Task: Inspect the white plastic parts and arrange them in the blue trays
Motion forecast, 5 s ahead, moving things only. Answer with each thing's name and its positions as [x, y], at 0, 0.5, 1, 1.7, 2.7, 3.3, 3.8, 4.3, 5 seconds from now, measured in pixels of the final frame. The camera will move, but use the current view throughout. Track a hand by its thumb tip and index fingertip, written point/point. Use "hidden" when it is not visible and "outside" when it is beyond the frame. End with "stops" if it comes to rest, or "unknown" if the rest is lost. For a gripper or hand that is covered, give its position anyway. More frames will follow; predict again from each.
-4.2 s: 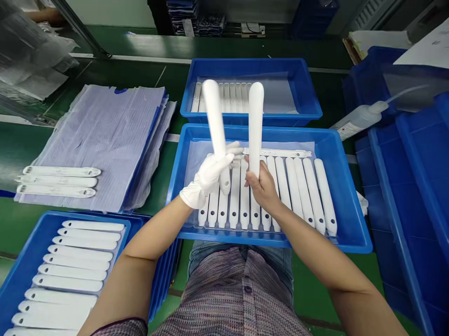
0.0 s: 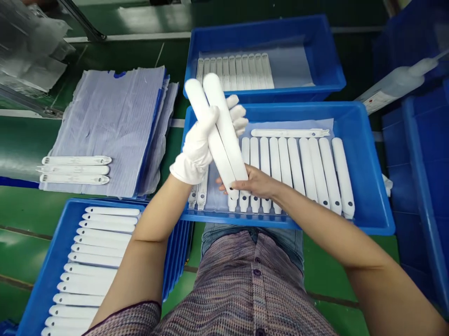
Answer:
long white plastic shell: [211, 137] [221, 149] [228, 142] [239, 130] [231, 119] [213, 155] [210, 173] [216, 174] [216, 174]
long white plastic shell: [227, 131] [237, 146] [248, 106] [259, 128] [254, 119] [241, 152] [219, 173] [223, 176] [223, 176]
long white plastic shell: [234, 177] [234, 177] [234, 177] [234, 177] [234, 177] [234, 177] [234, 177] [234, 177] [225, 139]
long white plastic shell: [245, 175] [245, 175] [245, 175] [245, 175] [245, 175] [245, 175] [245, 175] [245, 175] [244, 141]
right hand: [230, 186]/[219, 170] [238, 187]/[229, 173] [252, 156]/[245, 154] [257, 149]/[244, 139] [250, 162]/[251, 133] [238, 169]/[241, 143] [223, 173]/[222, 167] [228, 129]/[231, 134] [239, 186]/[234, 179]

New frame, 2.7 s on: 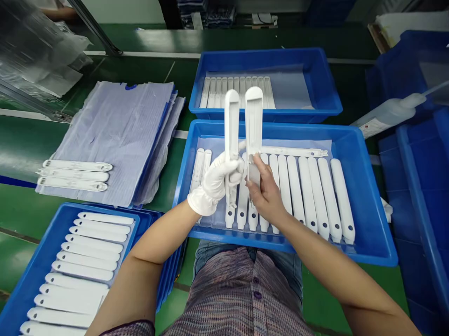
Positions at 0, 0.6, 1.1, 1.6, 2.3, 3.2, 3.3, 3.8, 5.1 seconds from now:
long white plastic shell: [232, 149] [211, 177] [208, 189] [215, 193] stops
long white plastic shell: [254, 145] [240, 173] [216, 189] [222, 193] stops
long white plastic shell: [232, 192] [232, 192] [232, 192] [232, 192] [226, 156] [226, 171] [227, 181] [232, 157] [238, 159]
long white plastic shell: [243, 193] [243, 193] [243, 193] [243, 193] [244, 159] [247, 173] [241, 169] [253, 151] [260, 158]
left hand: [239, 157]/[246, 145] [224, 163]/[228, 157] [217, 181]/[215, 164] [222, 171]/[220, 157] [241, 134]/[251, 137] [264, 122]/[263, 106] [254, 118]/[251, 107] [251, 158]/[255, 151] [235, 155]/[245, 150]
right hand: [248, 181]/[251, 153] [236, 186]/[241, 160] [222, 187]/[221, 181] [229, 145]/[232, 149] [237, 204]/[231, 195] [241, 204]/[233, 192] [241, 207]/[232, 190] [255, 182]/[241, 173] [260, 168]/[256, 155]

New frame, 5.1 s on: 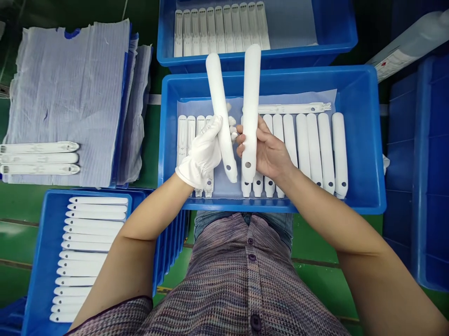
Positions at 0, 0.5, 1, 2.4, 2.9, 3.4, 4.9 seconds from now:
long white plastic shell: [222, 118] [219, 114] [221, 126] [222, 151] stops
long white plastic shell: [250, 115] [239, 109] [245, 124] [236, 159] stops
long white plastic shell: [246, 158] [246, 158] [246, 158] [244, 149] [213, 96] [220, 119] [248, 124]
long white plastic shell: [257, 157] [257, 157] [257, 157] [258, 149] [238, 85] [249, 121] [273, 131]
left hand: [219, 114]/[231, 106] [233, 125]/[234, 126] [230, 126]/[239, 119] [271, 139]/[272, 128] [226, 50]/[241, 57] [253, 64]/[235, 73] [269, 154]/[271, 154]
right hand: [250, 127]/[246, 112] [234, 151]/[239, 116] [243, 145]/[241, 114] [262, 65]/[236, 88] [244, 178]/[226, 158] [251, 184]/[235, 165] [273, 102]/[298, 29]

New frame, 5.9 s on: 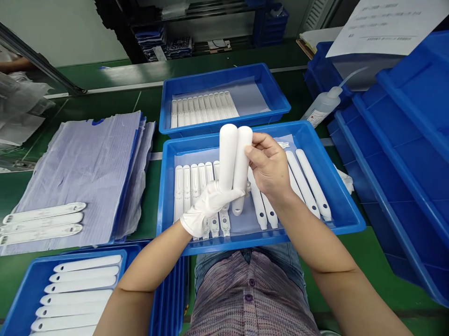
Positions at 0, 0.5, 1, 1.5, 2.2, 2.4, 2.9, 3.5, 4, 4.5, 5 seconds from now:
long white plastic shell: [227, 167] [227, 168] [227, 168] [228, 168] [227, 169] [228, 169] [235, 172] [225, 168] [211, 162] [224, 169] [217, 164]
long white plastic shell: [241, 170] [242, 170] [242, 171] [243, 170] [243, 171] [242, 170] [250, 178] [242, 174] [246, 166] [242, 168] [241, 162]
left hand: [246, 188]/[248, 195] [247, 190]/[245, 208] [248, 190]/[245, 208] [249, 191]/[246, 209] [249, 190]/[245, 210] [248, 190]/[246, 210] [253, 199]/[252, 202] [248, 192]/[247, 190] [212, 160]/[224, 156] [222, 166]/[228, 162] [215, 163]/[230, 159]
right hand: [242, 144]/[243, 139] [242, 146]/[242, 142] [242, 146]/[243, 142] [244, 146]/[244, 143] [243, 147]/[244, 143] [241, 147]/[244, 141] [269, 134]/[253, 147] [248, 153]/[239, 155] [246, 151]/[234, 154] [242, 152]/[229, 157] [239, 153]/[234, 155]

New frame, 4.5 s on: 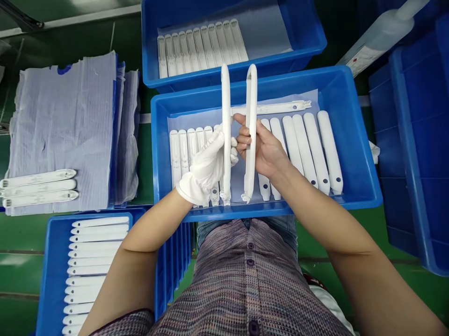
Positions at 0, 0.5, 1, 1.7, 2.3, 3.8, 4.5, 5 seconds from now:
long white plastic shell: [227, 133] [217, 130] [217, 129] [226, 156] [232, 168] stops
long white plastic shell: [250, 133] [247, 128] [237, 119] [244, 142] [248, 160] [241, 166] [242, 170] [242, 170]
long white plastic shell: [262, 169] [262, 169] [262, 169] [262, 169] [262, 169] [262, 169] [260, 160] [200, 115]
long white plastic shell: [273, 167] [273, 167] [273, 167] [273, 167] [273, 167] [273, 167] [273, 160] [219, 103]
left hand: [224, 130]/[232, 124] [216, 125]/[235, 120] [221, 125]/[231, 117] [232, 141]/[230, 128] [230, 133]/[225, 115] [248, 174]/[240, 147] [270, 137]/[264, 111] [195, 64]/[213, 55]
right hand: [251, 110]/[234, 117] [248, 112]/[240, 115] [233, 143]/[238, 108] [246, 148]/[242, 116] [249, 150]/[238, 124] [245, 144]/[238, 143] [248, 90]/[246, 109] [241, 177]/[222, 148]

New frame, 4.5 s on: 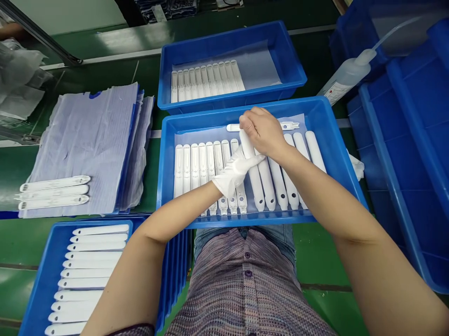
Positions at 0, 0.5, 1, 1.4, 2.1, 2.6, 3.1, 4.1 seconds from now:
long white plastic shell: [253, 170] [201, 134] [203, 145] [192, 139] [165, 126] [201, 144] [206, 149] [203, 142]
long white plastic shell: [264, 171] [216, 126] [223, 145] [205, 130] [224, 119] [222, 144] [221, 145] [222, 140]
left hand: [262, 151]/[256, 131] [200, 97]/[214, 90] [228, 111]/[224, 121] [180, 91]/[200, 84] [197, 123]/[210, 115] [212, 130]/[221, 138] [215, 132]/[221, 139] [211, 132]/[219, 124]
right hand: [241, 114]/[241, 128] [235, 184]/[220, 160] [242, 191]/[229, 174] [239, 191]/[227, 179] [231, 150]/[238, 129] [230, 155]/[226, 147] [228, 152]/[224, 146] [231, 160]/[231, 139]

